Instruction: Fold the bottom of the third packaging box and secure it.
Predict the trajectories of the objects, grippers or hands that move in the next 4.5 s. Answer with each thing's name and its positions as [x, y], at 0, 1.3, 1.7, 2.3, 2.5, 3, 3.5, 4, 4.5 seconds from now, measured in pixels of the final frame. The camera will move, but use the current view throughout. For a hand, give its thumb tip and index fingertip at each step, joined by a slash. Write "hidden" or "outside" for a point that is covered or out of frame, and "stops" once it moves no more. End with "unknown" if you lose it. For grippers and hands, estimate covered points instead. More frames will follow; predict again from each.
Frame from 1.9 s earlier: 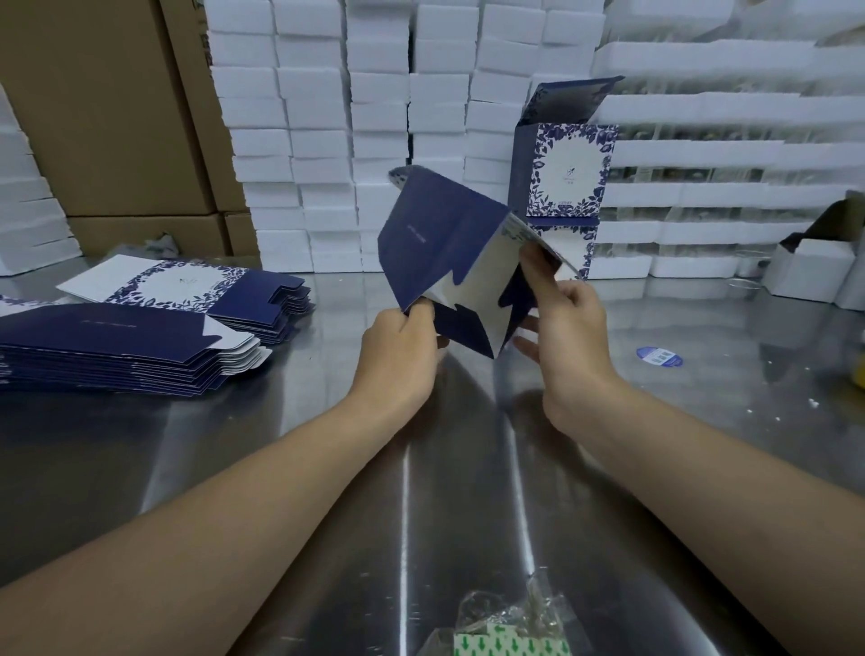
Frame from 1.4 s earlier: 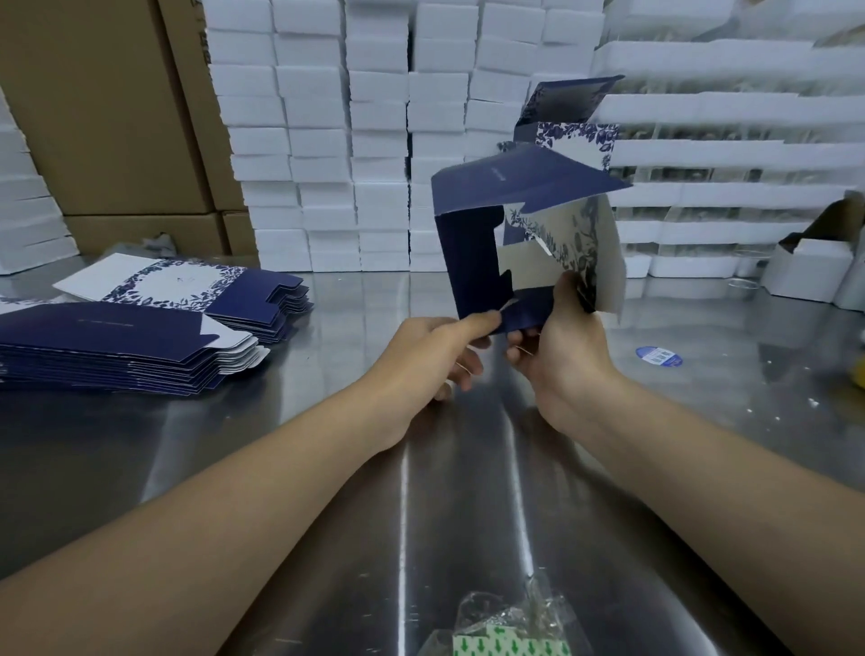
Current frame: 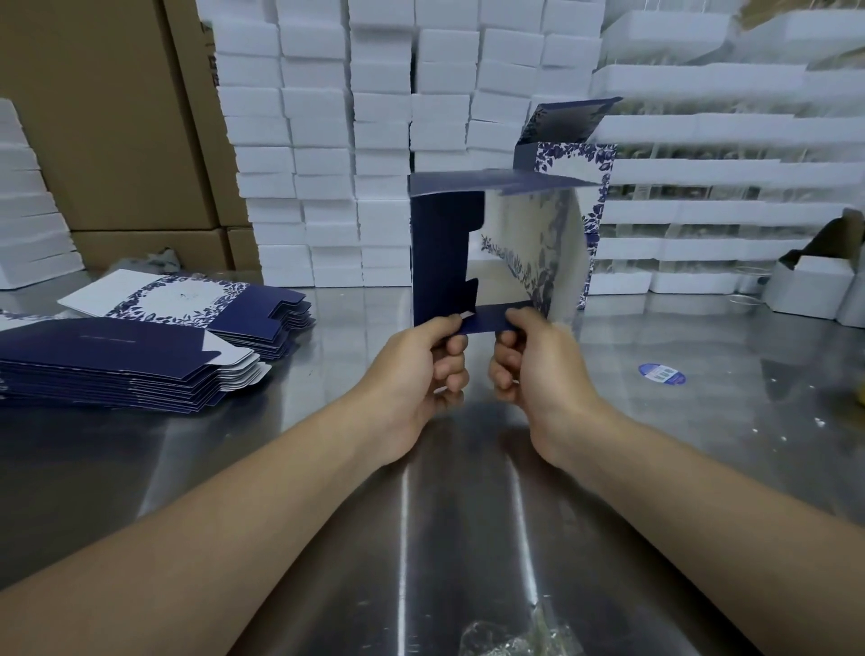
navy floral packaging box: [497, 250] [481, 287] [488, 297] [437, 255] [420, 254] [445, 255] [459, 255] [480, 254] [482, 251]
left hand: [460, 319]/[454, 354] [367, 239]/[408, 289] [445, 281]/[435, 287] [378, 292]/[407, 305] [390, 296]/[411, 298] [456, 304]/[467, 318] [422, 304]/[444, 327] [454, 301]/[460, 341] [457, 315]/[459, 345]
right hand: [506, 316]/[511, 339] [549, 248]/[530, 354] [554, 241]/[539, 345] [479, 277]/[532, 251] [455, 287]/[510, 274] [485, 307]/[478, 339] [475, 295]/[474, 339] [472, 316]/[473, 343] [497, 306]/[475, 351]

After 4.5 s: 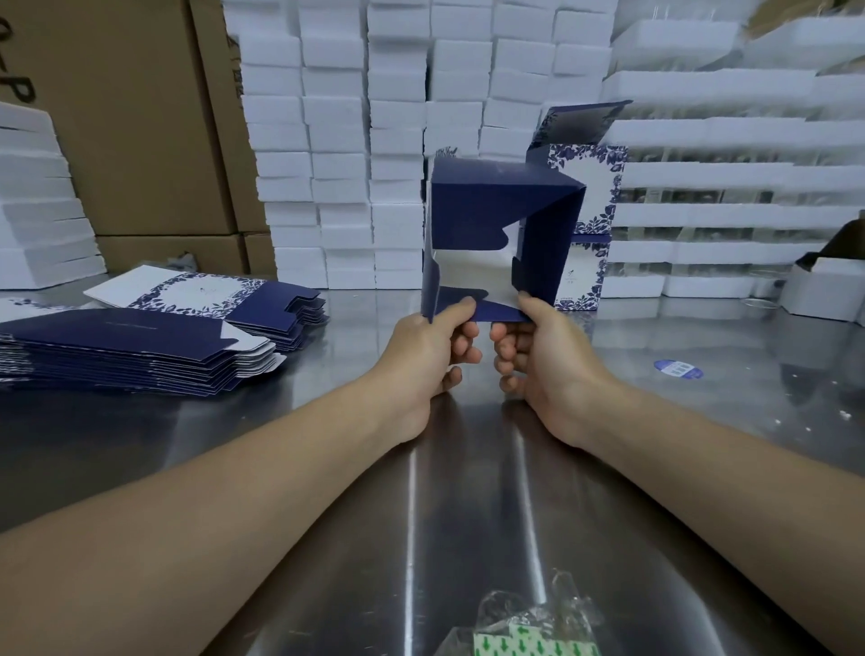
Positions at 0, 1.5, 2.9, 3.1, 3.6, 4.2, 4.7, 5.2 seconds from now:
navy floral packaging box: [497, 239] [506, 248] [504, 271] [504, 312] [488, 315] [484, 302] [489, 271] [492, 285]
left hand: [472, 304]/[473, 332] [453, 305]/[476, 339] [435, 292]/[448, 243] [458, 274]/[453, 253] [437, 341]/[447, 261] [460, 364]/[421, 254] [490, 292]/[437, 235] [466, 296]/[432, 265]
right hand: [512, 296]/[490, 338] [488, 304]/[487, 338] [564, 269]/[595, 302] [545, 288]/[588, 315] [531, 279]/[565, 317] [508, 338]/[536, 310] [505, 313]/[518, 281] [493, 292]/[485, 302]

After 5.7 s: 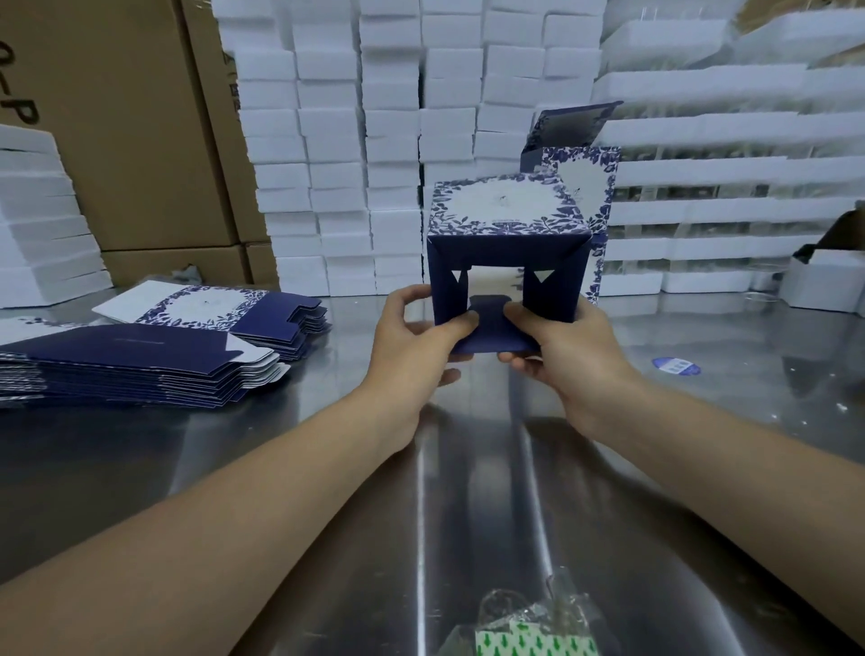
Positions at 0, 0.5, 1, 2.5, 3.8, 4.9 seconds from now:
navy floral packaging box: [506, 268] [488, 247] [495, 243] [481, 243] [485, 230] [498, 230]
left hand: [472, 314]/[443, 292] [459, 313]/[468, 328] [466, 315]/[467, 342] [456, 310]/[449, 336] [484, 318]/[472, 352] [469, 320]/[460, 353]
right hand: [508, 305]/[519, 299] [494, 291]/[480, 322] [493, 308]/[488, 328] [515, 309]/[503, 331] [498, 314]/[497, 336] [487, 323]/[497, 342]

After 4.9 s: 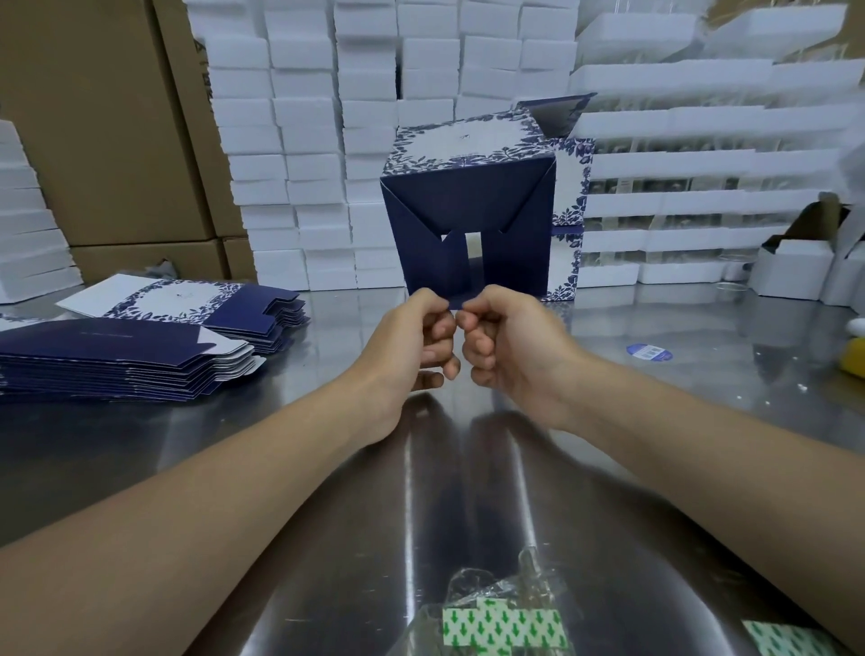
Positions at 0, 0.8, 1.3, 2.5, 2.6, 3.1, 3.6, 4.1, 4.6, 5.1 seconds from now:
navy floral packaging box: [470, 216] [468, 230] [438, 264] [451, 300] [452, 300] [459, 313] [456, 316] [451, 312] [451, 310] [441, 279]
left hand: [444, 307]/[435, 339] [437, 305]/[427, 335] [438, 287]/[403, 246] [425, 277]/[407, 266] [424, 271]/[408, 265] [446, 294]/[407, 251] [436, 275]/[407, 259] [450, 327]/[420, 273] [420, 241]/[423, 261] [423, 280]/[380, 235]
right hand: [462, 310]/[471, 328] [465, 308]/[480, 328] [468, 331]/[475, 343] [489, 294]/[506, 243] [485, 287]/[511, 238] [482, 296]/[505, 239] [480, 276]/[502, 246] [464, 321]/[472, 281] [500, 239]/[474, 266] [477, 314]/[494, 232]

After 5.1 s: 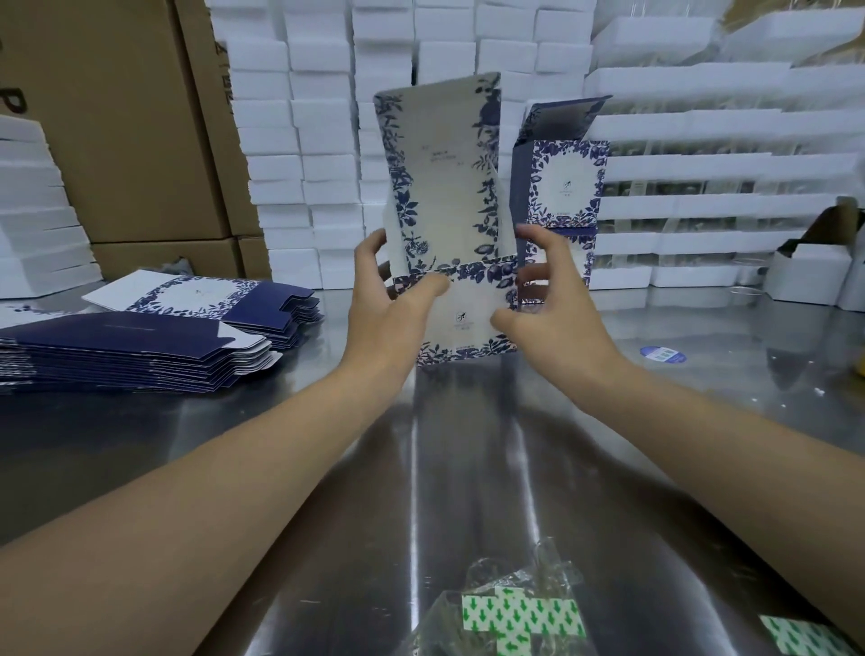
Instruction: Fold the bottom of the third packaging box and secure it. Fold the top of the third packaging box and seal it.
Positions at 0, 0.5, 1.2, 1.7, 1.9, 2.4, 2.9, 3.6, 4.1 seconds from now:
navy floral packaging box: [457, 277] [463, 278] [468, 262] [489, 260] [498, 260] [568, 277] [543, 266] [521, 293] [443, 274]
left hand: [439, 278]/[397, 234] [394, 226]/[402, 250] [392, 258]/[411, 303] [419, 262]/[420, 313] [435, 265]/[436, 316] [511, 267]/[532, 306] [501, 288]/[505, 239] [483, 308]/[466, 244] [423, 299]/[418, 258]
right hand: [492, 313]/[510, 232] [550, 250]/[531, 283] [533, 267]/[497, 235] [510, 251]/[514, 268] [533, 274]/[517, 280] [516, 315]/[511, 319] [495, 250]/[486, 254] [509, 294]/[515, 298] [433, 296]/[419, 254]

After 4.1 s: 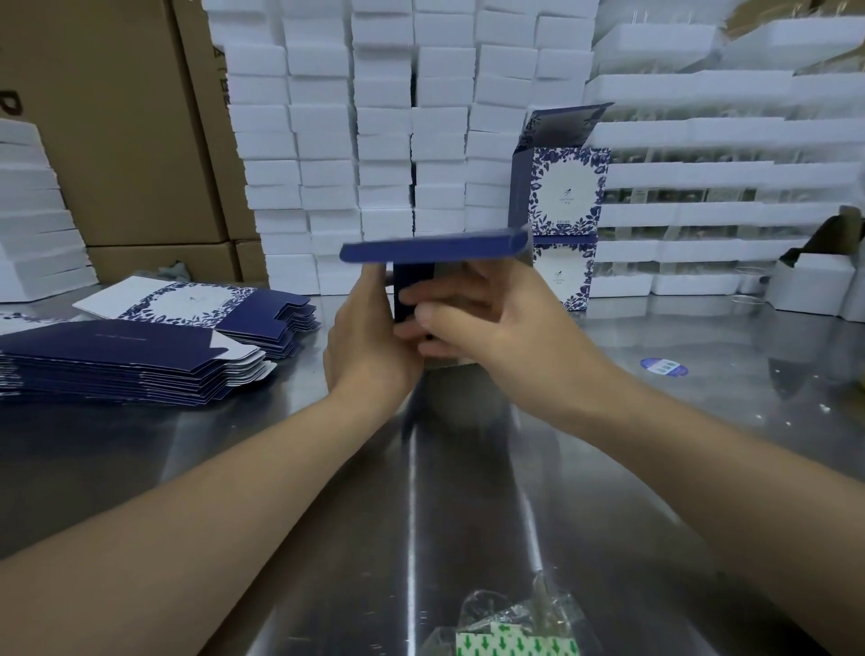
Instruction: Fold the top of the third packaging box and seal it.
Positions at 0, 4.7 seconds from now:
right hand: [429, 311]/[415, 267] [493, 228]/[490, 185]

